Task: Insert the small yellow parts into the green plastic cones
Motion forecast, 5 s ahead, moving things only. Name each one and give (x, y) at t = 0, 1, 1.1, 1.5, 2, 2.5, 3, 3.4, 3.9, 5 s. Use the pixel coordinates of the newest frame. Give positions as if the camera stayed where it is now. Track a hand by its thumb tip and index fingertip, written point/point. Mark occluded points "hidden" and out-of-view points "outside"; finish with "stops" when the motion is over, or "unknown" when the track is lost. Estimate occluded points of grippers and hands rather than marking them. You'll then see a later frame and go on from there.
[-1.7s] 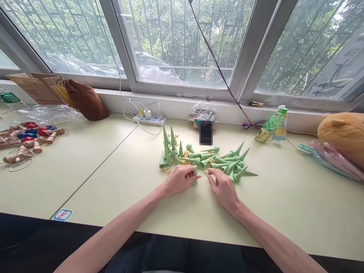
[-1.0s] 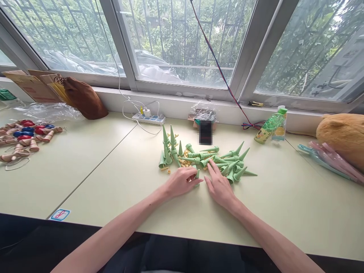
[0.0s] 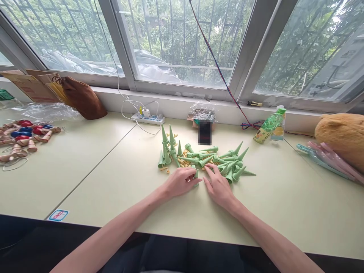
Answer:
left hand: (200, 179)/(190, 182) (203, 185)/(195, 187) (203, 185)/(195, 188) (201, 182)/(194, 186) (201, 179)/(191, 183) (201, 178)/(192, 184) (200, 169)/(194, 179) (201, 172)/(200, 176) (201, 170)/(199, 177) (204, 174)/(198, 181)
right hand: (206, 177)/(202, 168) (207, 176)/(202, 172) (206, 176)/(202, 172) (210, 176)/(205, 170) (210, 177)/(204, 171) (209, 177)/(202, 172) (208, 174)/(202, 173) (207, 174)/(204, 174) stops

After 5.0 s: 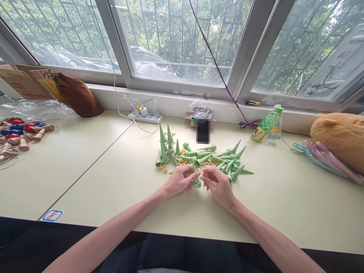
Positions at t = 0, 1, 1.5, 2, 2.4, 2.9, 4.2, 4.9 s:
left hand: (202, 173)/(196, 179) (200, 173)/(194, 180) (200, 176)/(196, 182) (197, 169)/(190, 176) (197, 169)/(191, 177) (200, 178)/(199, 179) (200, 179)/(200, 168) (198, 179)/(201, 169)

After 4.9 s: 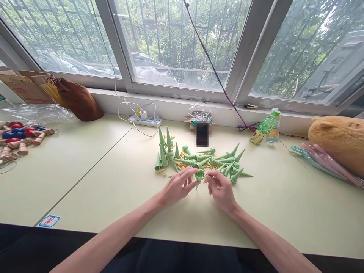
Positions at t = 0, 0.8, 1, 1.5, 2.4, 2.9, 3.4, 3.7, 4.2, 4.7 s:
green plastic cone: (200, 177) (198, 178) (198, 179) (199, 177) (201, 175) (199, 181) (199, 185) (199, 183) (200, 177) (198, 179)
left hand: (197, 182)/(200, 173) (195, 172)/(196, 194) (196, 173)/(198, 193) (200, 184)/(200, 180) (197, 173)/(195, 185) (199, 177)/(193, 191) (200, 180)/(198, 179) (200, 182)/(197, 171) (198, 182)/(198, 170) (195, 171)/(198, 200)

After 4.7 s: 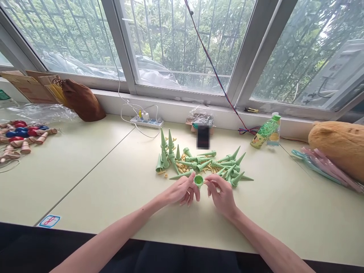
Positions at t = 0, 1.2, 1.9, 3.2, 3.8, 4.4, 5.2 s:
left hand: (196, 174)/(199, 202) (201, 189)/(199, 187) (198, 177)/(198, 173) (201, 183)/(198, 184) (201, 186)/(198, 178) (200, 183)/(198, 176) (200, 181)/(198, 174)

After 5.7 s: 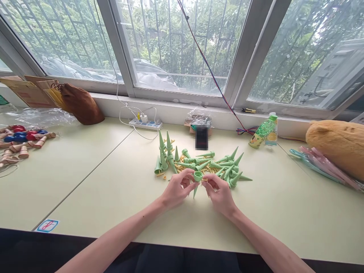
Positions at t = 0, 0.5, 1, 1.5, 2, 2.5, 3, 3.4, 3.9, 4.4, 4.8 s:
left hand: (199, 183)/(196, 175) (199, 183)/(196, 176) (197, 184)/(199, 179) (192, 174)/(196, 191) (196, 179)/(192, 196) (200, 187)/(195, 189) (199, 189)/(197, 186) (197, 186)/(203, 181) (197, 179)/(195, 192) (196, 177)/(196, 195) (199, 183)/(194, 193)

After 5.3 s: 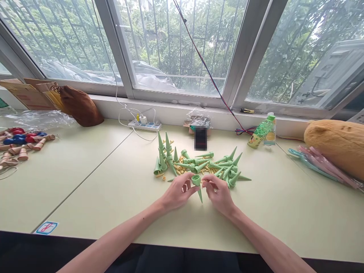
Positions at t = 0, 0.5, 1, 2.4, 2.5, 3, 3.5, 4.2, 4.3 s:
left hand: (199, 187)/(197, 179) (197, 187)/(201, 178) (191, 185)/(201, 178) (196, 181)/(187, 195) (197, 183)/(188, 195) (199, 189)/(196, 189) (195, 181)/(199, 173) (199, 182)/(194, 196) (200, 184)/(195, 194)

